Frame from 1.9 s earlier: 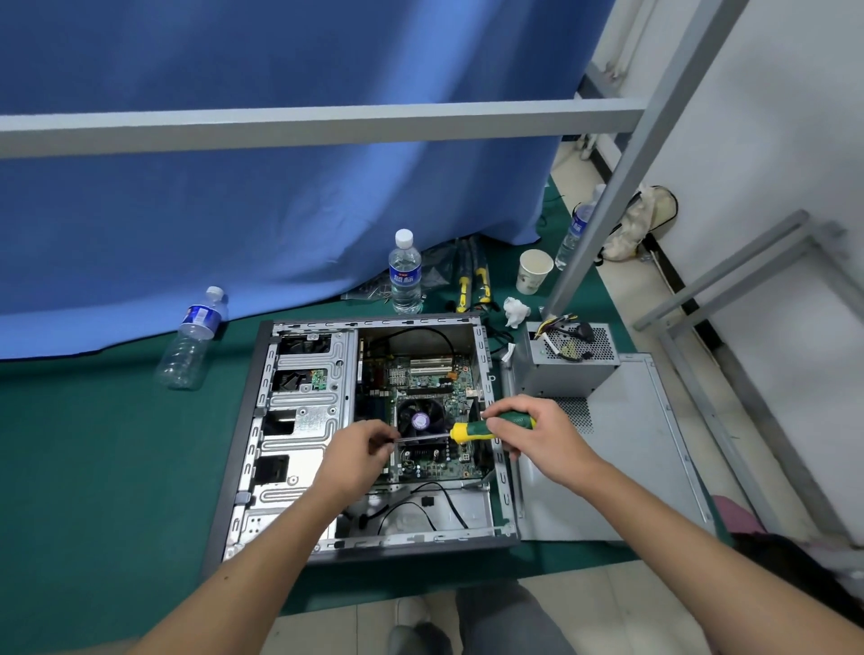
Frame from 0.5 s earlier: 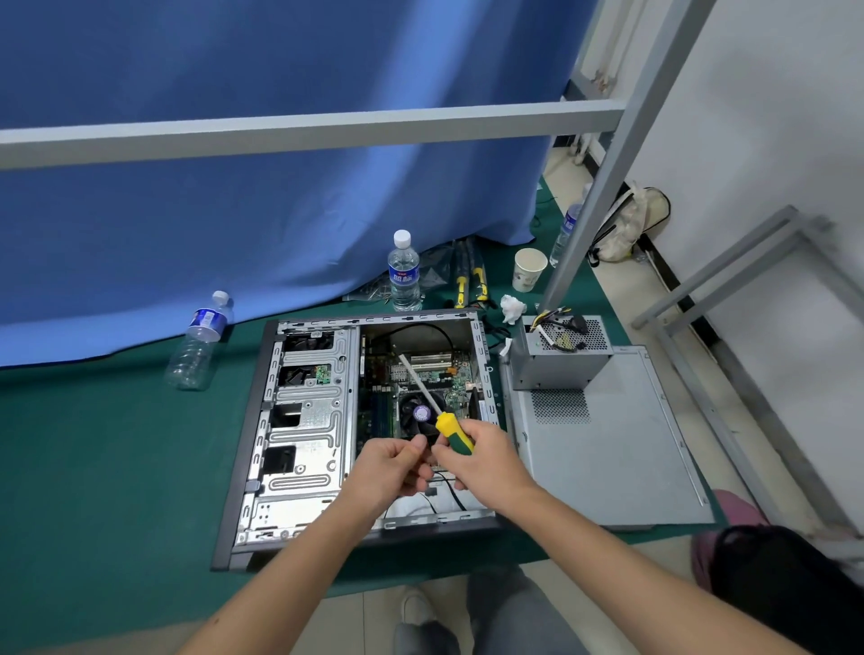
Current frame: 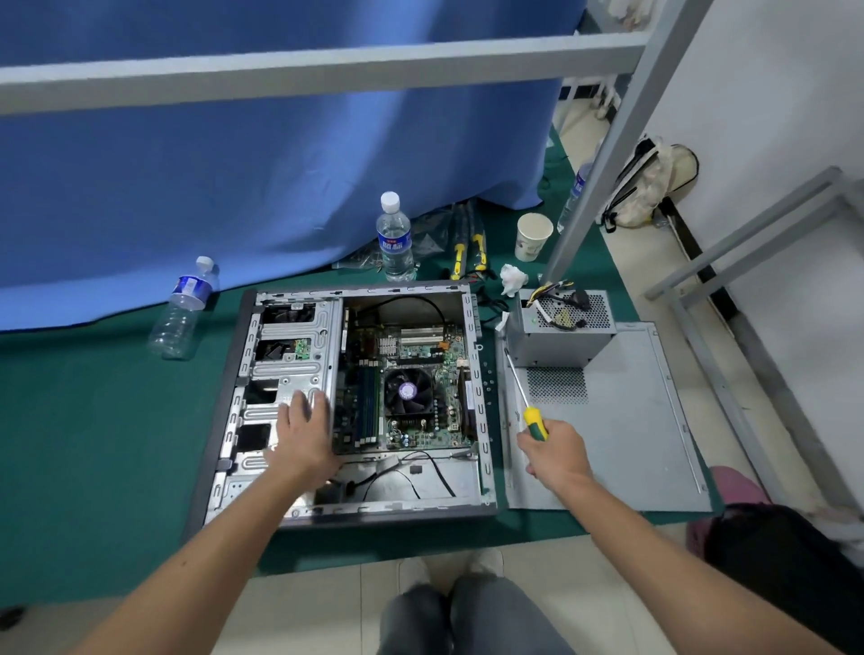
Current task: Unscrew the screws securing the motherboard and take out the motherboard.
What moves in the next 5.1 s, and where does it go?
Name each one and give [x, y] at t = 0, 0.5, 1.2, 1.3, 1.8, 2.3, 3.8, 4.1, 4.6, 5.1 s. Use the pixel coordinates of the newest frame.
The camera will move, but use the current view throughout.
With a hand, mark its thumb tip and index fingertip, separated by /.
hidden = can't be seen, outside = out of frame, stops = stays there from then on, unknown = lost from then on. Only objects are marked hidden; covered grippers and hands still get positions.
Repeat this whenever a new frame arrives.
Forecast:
yellow and green screwdriver: [532, 416] [502, 431] [502, 381] [485, 369] [481, 404] [429, 377] [398, 370] [398, 367] [365, 334] [362, 352]
open computer case: [351, 402] [351, 402] [353, 405] [356, 405] [351, 442] stops
left hand: [329, 460]/[317, 388] [301, 463]/[315, 389] [345, 428]/[317, 368] [344, 426]/[317, 360] [313, 466]/[308, 386] [324, 352]/[308, 321] [326, 359]/[316, 334] stops
right hand: [525, 436]/[531, 451] [499, 452]/[503, 459] [465, 394]/[491, 402] [449, 393]/[485, 379] [457, 434]/[480, 423] [433, 390]/[439, 377] [394, 366]/[396, 358] [395, 363]/[396, 356] [355, 337]/[370, 337] [354, 346]/[351, 336]

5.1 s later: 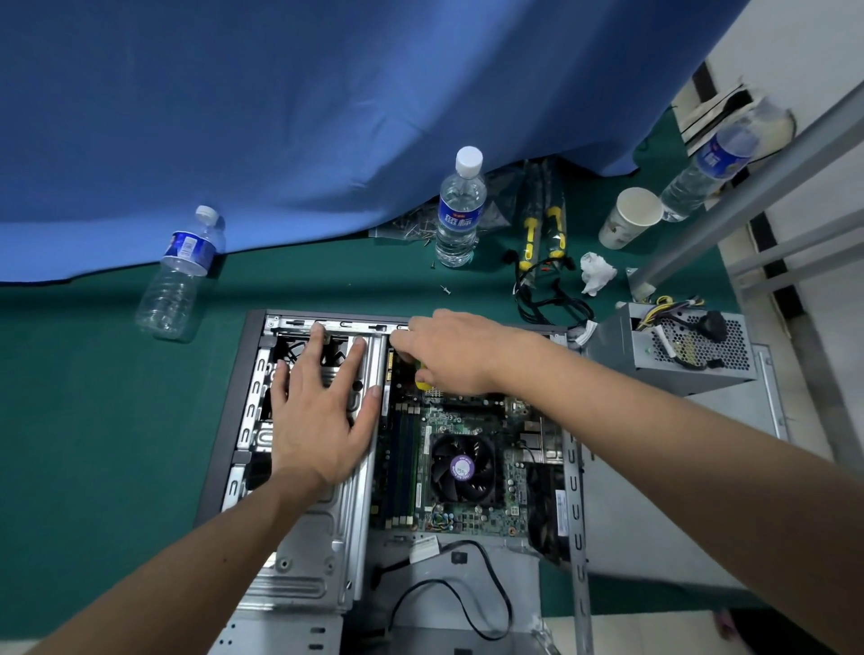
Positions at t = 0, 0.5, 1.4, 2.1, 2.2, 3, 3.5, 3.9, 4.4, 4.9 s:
yellow and green screwdriver: [423, 381] [424, 381] [424, 382] [438, 377] [442, 370] [441, 381] stops
right hand: [412, 373]/[408, 355] [435, 352]/[401, 361] [396, 352]/[421, 329] [456, 368]/[429, 351] [434, 373]/[438, 342] [455, 377]/[424, 367] [433, 372]/[428, 348] [438, 372]/[431, 347] [431, 361]/[438, 342] [433, 357]/[432, 339]

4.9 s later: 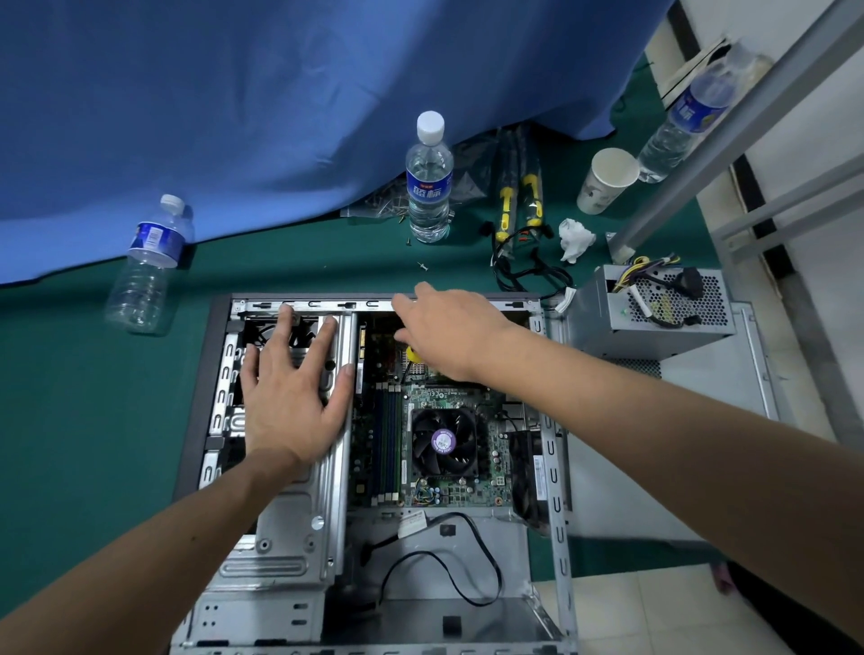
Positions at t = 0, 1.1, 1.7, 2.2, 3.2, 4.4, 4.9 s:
yellow and green screwdriver: [412, 355] [413, 353] [403, 352] [404, 344] [399, 343] [520, 351] [516, 367]
left hand: [344, 363]/[326, 322] [344, 362]/[327, 321] [343, 364]/[326, 321] [343, 364]/[326, 321] [343, 364]/[325, 322] [373, 372]/[355, 319] [383, 362]/[393, 356]
right hand: [403, 331]/[401, 313] [408, 357]/[397, 325] [399, 331]/[387, 315] [394, 342]/[395, 315] [391, 346]/[390, 323] [561, 342]/[563, 335] [561, 363]/[561, 359]

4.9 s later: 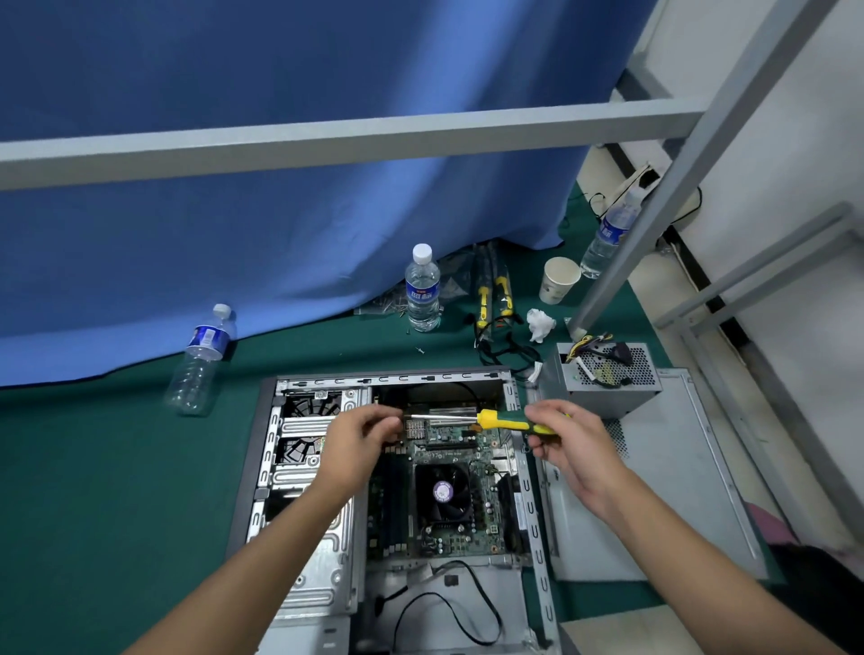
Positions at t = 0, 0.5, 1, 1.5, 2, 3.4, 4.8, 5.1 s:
yellow and green screwdriver: [493, 420] [467, 447] [493, 467] [581, 513] [547, 514] [431, 417] [431, 412] [415, 399]
left hand: [395, 423]/[402, 418] [419, 453]/[423, 500] [439, 502]/[437, 505] [377, 479]/[350, 430] [372, 490]/[353, 437] [353, 420]/[332, 383] stops
right hand: [524, 414]/[525, 413] [429, 488]/[433, 475] [473, 482]/[472, 487] [566, 529]/[570, 544] [543, 526]/[540, 532] [431, 419]/[431, 405] [435, 415]/[437, 418] [416, 403]/[414, 390]

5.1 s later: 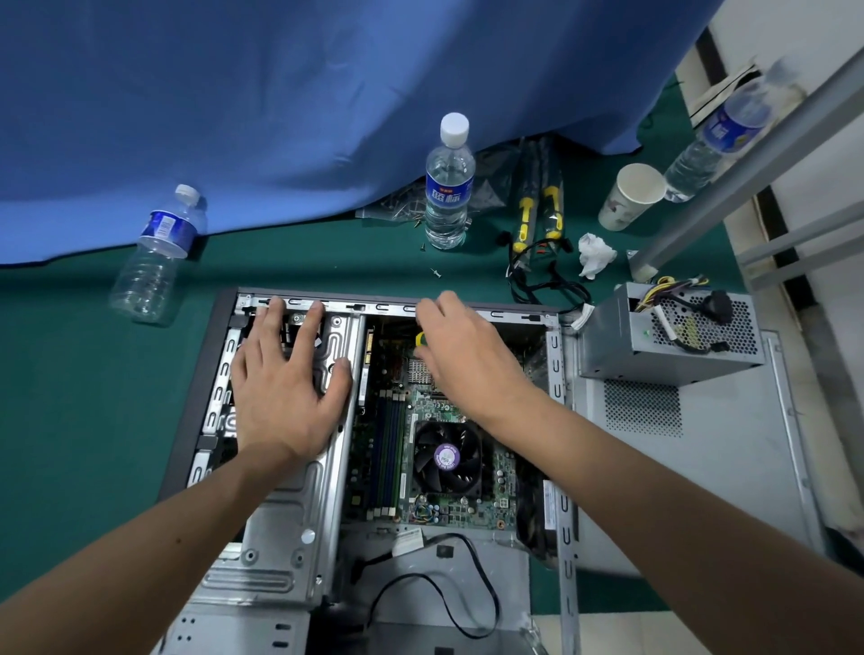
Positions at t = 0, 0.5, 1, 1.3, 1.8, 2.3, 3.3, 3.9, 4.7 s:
yellow and green screwdriver: [421, 339] [408, 338] [397, 336] [403, 336] [411, 336] [417, 336] [425, 334] [415, 342] hidden
right hand: [422, 344]/[421, 327] [391, 324]/[417, 309] [418, 325]/[396, 307] [386, 330]/[423, 306] [437, 343]/[407, 321] [426, 325]/[432, 311] [454, 341]/[433, 309] [447, 358]/[402, 317] [426, 342]/[399, 315]

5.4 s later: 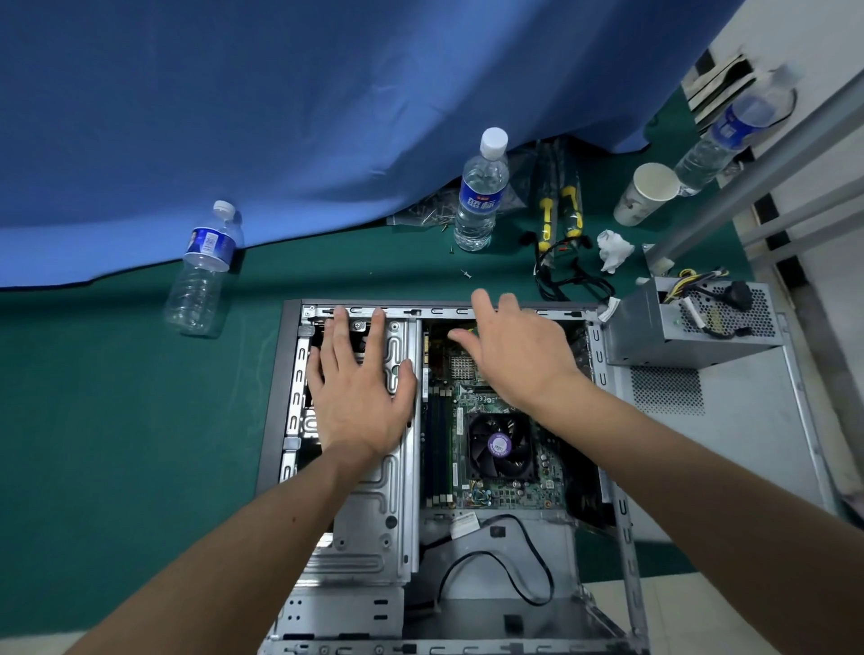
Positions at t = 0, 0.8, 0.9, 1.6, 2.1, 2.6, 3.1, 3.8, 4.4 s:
right hand: [462, 327]/[482, 305] [470, 347]/[463, 311] [457, 331]/[484, 301] [490, 332]/[459, 305] [487, 337]/[446, 311] [501, 343]/[476, 313] [491, 353]/[474, 318] [486, 346]/[473, 318] [477, 343]/[486, 312]

